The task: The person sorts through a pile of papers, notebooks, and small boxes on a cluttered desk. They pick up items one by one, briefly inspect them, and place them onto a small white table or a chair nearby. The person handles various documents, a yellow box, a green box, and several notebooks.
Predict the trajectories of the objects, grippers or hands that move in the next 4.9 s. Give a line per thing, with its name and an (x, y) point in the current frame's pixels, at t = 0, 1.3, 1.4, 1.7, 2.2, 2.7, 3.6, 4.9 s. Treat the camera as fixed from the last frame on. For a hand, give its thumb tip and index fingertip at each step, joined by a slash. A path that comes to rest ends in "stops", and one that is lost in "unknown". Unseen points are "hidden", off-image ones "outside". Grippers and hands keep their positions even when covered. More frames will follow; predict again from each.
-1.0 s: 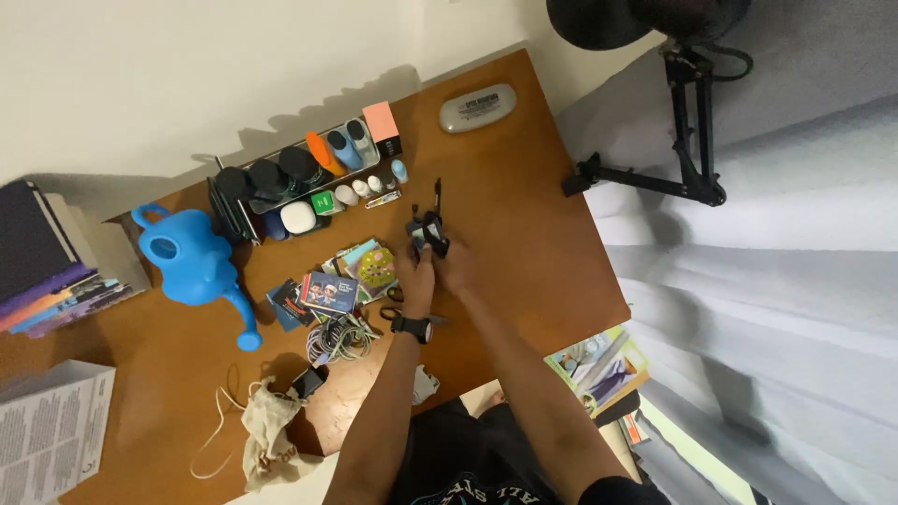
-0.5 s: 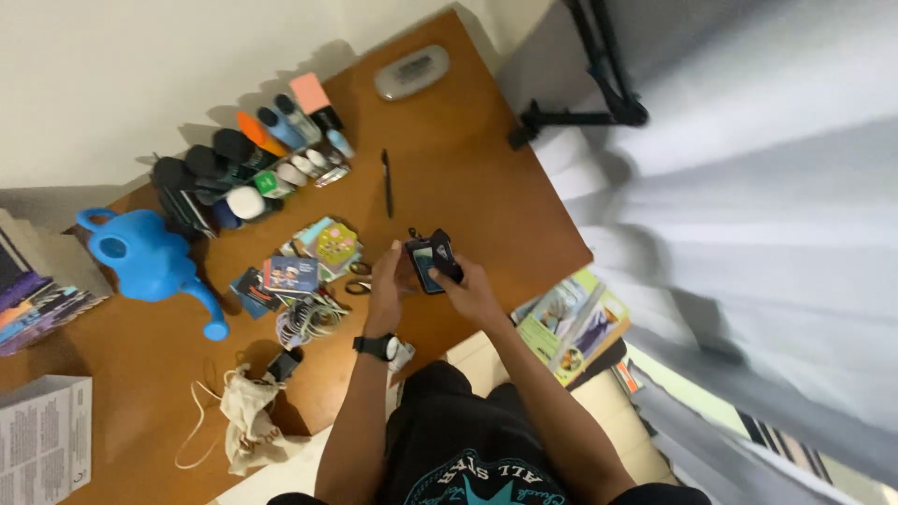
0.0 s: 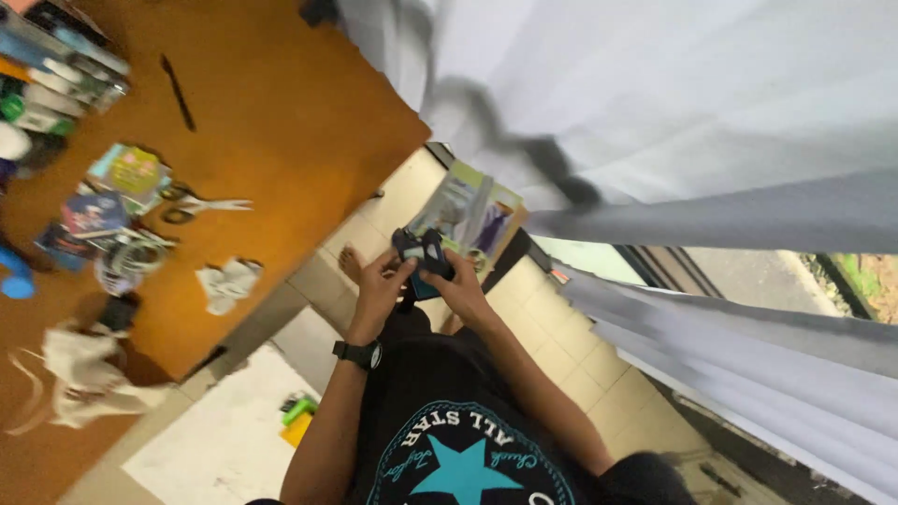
black ID card holder with lanyard: (424, 264) (459, 237) (458, 236) (464, 246) (453, 252) stops
black pen: (177, 93) (177, 93) (177, 93) (177, 93) (177, 93) (177, 93) (183, 98) (461, 220)
left hand: (416, 255)/(412, 254) (429, 247)/(415, 227) (427, 249)/(416, 228) (429, 252)/(415, 232) (434, 304)/(420, 296) (369, 366)/(367, 361) (294, 342)/(300, 343) (391, 400)/(389, 398)
right hand: (417, 270)/(421, 261) (455, 245)/(463, 241) (456, 244)/(463, 241) (461, 250)/(465, 255) (476, 286)/(482, 281) (378, 276)/(382, 282) (189, 120)/(207, 121) (457, 232)/(460, 242)

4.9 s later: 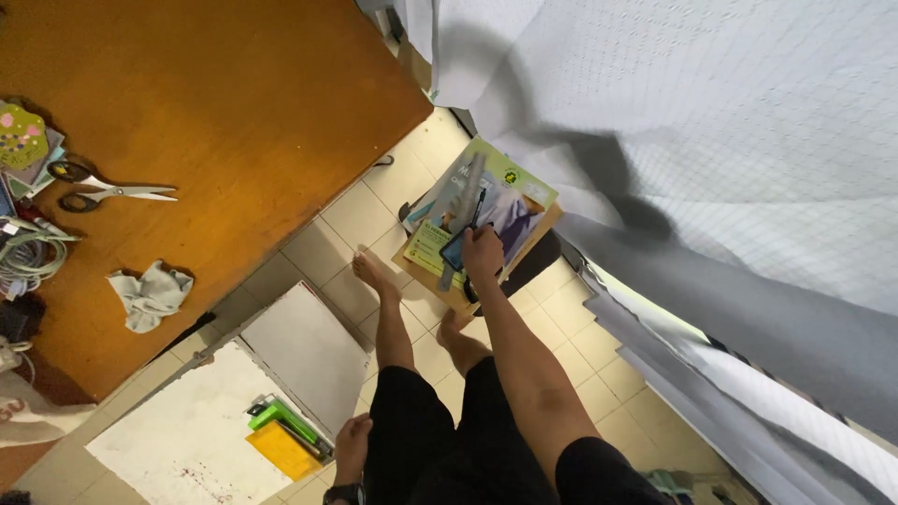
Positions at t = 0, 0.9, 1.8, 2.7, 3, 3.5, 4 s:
black-handled scissors: (109, 189) (109, 189) (109, 189) (297, 220) (498, 217) (504, 202) (492, 212)
left hand: (370, 420)/(369, 415) (344, 404)/(348, 399) (297, 375)/(305, 372) (295, 377)/(302, 369) (328, 394)/(332, 385) (383, 445)/(384, 443) (378, 452)/(379, 443)
right hand: (470, 227)/(474, 240) (475, 228)/(482, 231) (126, 194)/(134, 171) (328, 248)/(321, 240) (501, 245)/(508, 238) (501, 229)/(500, 218) (492, 262)/(489, 255)

